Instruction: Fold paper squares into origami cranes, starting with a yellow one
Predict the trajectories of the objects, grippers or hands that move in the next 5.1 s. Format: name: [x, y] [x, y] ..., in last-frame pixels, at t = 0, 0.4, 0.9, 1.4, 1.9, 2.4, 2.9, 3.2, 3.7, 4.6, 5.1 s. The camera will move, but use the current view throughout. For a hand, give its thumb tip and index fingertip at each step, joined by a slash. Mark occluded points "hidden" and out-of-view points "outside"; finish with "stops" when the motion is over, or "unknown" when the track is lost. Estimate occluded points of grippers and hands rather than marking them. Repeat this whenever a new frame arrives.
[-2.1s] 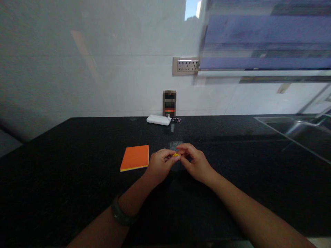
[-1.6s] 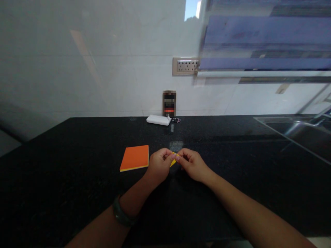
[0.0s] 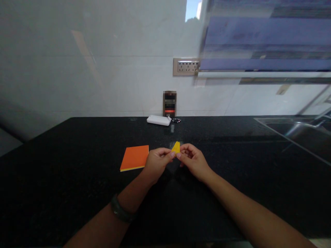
left hand: [177, 154]/[176, 154] [180, 156]/[177, 155] [179, 156]/[177, 156] [177, 157]/[178, 158] [177, 155]/[178, 158] [176, 152]/[177, 155] [176, 153]/[176, 158] [175, 151]/[177, 156] [177, 154]/[172, 148] [177, 154]/[180, 156] [179, 158]/[181, 154]
right hand: [177, 154]/[179, 153] [178, 153]/[181, 150] [178, 154]/[180, 151] [179, 156]/[177, 155] [181, 156]/[176, 157] [179, 154]/[179, 152] [178, 154]/[179, 159] [178, 154]/[180, 158] [181, 151]/[180, 154] [177, 155]/[178, 152] [178, 153]/[180, 151]

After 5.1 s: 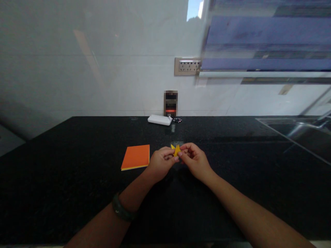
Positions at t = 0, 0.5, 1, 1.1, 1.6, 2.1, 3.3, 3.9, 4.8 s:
yellow origami crane: [176, 150] [176, 151] [177, 153] [177, 153] [176, 154] [176, 153] [175, 161] [175, 163] [175, 165]
left hand: [180, 158]/[182, 154] [179, 158]/[182, 157] [180, 158]/[182, 154] [179, 158]/[181, 154] [178, 155]/[181, 153] [180, 155]/[180, 151] [179, 153]/[179, 158] [178, 152]/[179, 161] [179, 154]/[181, 160]
right hand: [179, 153]/[180, 151] [178, 155]/[179, 153] [182, 157]/[178, 158] [183, 157]/[178, 159] [182, 157]/[177, 158] [178, 155]/[179, 157] [179, 154]/[177, 154] [178, 155]/[177, 156] [179, 159]/[181, 157]

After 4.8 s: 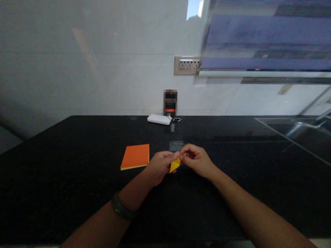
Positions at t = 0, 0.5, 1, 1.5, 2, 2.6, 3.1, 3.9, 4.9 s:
yellow origami crane: [175, 164] [175, 165] [176, 163] [173, 162] [176, 162] [177, 151] stops
left hand: [179, 153]/[181, 159] [180, 154]/[179, 158] [180, 154]/[179, 157] [180, 153]/[178, 157] [181, 155]/[178, 153] [179, 153]/[177, 157] [174, 148]/[176, 156] [172, 148]/[174, 153] [172, 148]/[174, 153]
right hand: [179, 158]/[181, 156] [179, 159]/[181, 157] [180, 158]/[182, 157] [179, 158]/[181, 156] [179, 150]/[180, 155] [181, 149]/[182, 151] [182, 153]/[182, 154] [184, 150]/[184, 150] [185, 150]/[184, 150]

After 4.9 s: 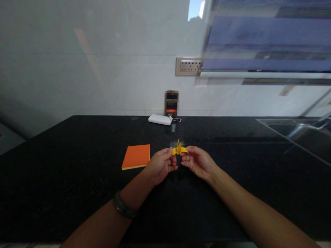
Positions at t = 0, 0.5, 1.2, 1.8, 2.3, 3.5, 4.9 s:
yellow origami crane: [179, 149] [180, 149] [180, 149] [186, 145] [201, 129] hidden [183, 133]
left hand: [173, 148]/[175, 153] [173, 149]/[175, 154] [174, 149]/[175, 155] [180, 147]/[179, 150] [194, 129]/[193, 131] [180, 127]/[179, 132] [118, 146]/[119, 147]
right hand: [186, 150]/[185, 150] [187, 150]/[187, 150] [187, 149]/[188, 150] [191, 148]/[189, 147] [205, 130]/[203, 132] unknown

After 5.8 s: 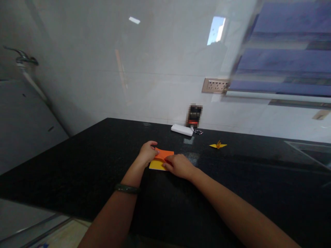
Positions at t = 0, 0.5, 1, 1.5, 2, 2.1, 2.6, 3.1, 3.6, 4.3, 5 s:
orange paper square: [163, 155] [165, 152] [167, 156] [166, 155] [166, 155] [167, 155] [165, 154] [176, 140] [199, 158] [209, 159] [208, 165]
left hand: [158, 152]/[157, 144] [157, 139]/[155, 138] [168, 148]/[166, 147] [165, 144]/[164, 147] [164, 144]/[163, 147] [164, 144]/[163, 147] [162, 141]/[162, 147] [163, 136]/[166, 142] [201, 149]/[205, 148] [220, 159]/[216, 152] [217, 162]/[211, 155]
right hand: [165, 165]/[168, 165] [170, 156]/[170, 160] [169, 155]/[169, 159] [167, 153]/[165, 155] [167, 153]/[164, 156] [167, 153]/[164, 155] [167, 154]/[167, 156] [185, 145]/[183, 143] [220, 167]/[214, 163] [226, 160]/[226, 162] [223, 161]/[222, 164]

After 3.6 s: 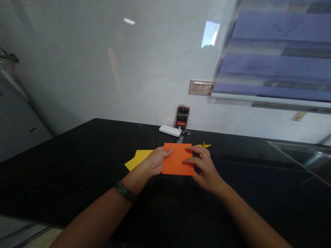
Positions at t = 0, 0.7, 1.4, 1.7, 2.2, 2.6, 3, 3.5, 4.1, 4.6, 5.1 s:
orange paper square: [178, 159] [192, 159] [191, 164] [190, 167] [191, 167] [190, 168] [191, 168] [191, 169] [192, 172] [193, 170] [192, 165]
left hand: [174, 150]/[180, 149] [191, 160]/[190, 153] [191, 163]/[188, 156] [191, 164]/[190, 162] [190, 164]/[190, 162] [191, 164]/[191, 163] [192, 166]/[191, 163] [190, 164]/[190, 167] [192, 166]/[190, 171] [192, 165]/[192, 172] [190, 161]/[190, 166]
right hand: [191, 168]/[185, 164] [199, 161]/[200, 163] [196, 162]/[196, 164] [194, 164]/[195, 166] [195, 162]/[196, 167] [196, 161]/[198, 168] [196, 160]/[197, 167] [195, 160]/[196, 166] [196, 160]/[195, 166] [196, 160]/[195, 163] [193, 164]/[195, 168]

